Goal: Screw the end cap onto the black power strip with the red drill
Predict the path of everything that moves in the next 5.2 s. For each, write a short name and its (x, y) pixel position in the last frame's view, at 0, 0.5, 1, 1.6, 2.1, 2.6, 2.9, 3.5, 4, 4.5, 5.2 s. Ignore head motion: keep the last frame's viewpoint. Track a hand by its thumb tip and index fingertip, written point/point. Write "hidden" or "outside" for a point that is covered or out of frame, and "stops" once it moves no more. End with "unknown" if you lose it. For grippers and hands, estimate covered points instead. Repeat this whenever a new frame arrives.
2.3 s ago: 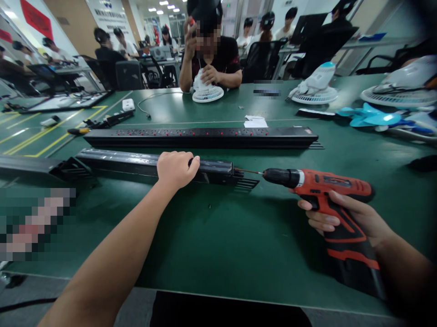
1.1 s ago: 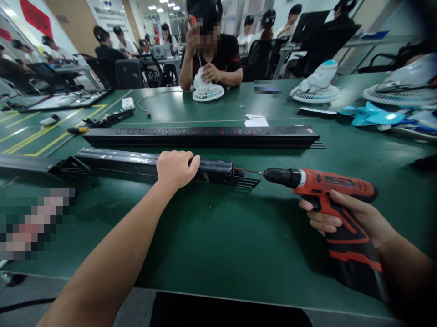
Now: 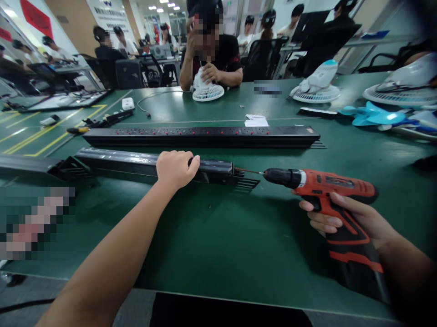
right hand: (325, 196)/(310, 204) (324, 196)/(312, 206) (327, 203)/(309, 207) (328, 204)/(308, 207) (331, 199)/(315, 208) (324, 203)/(315, 208) stops

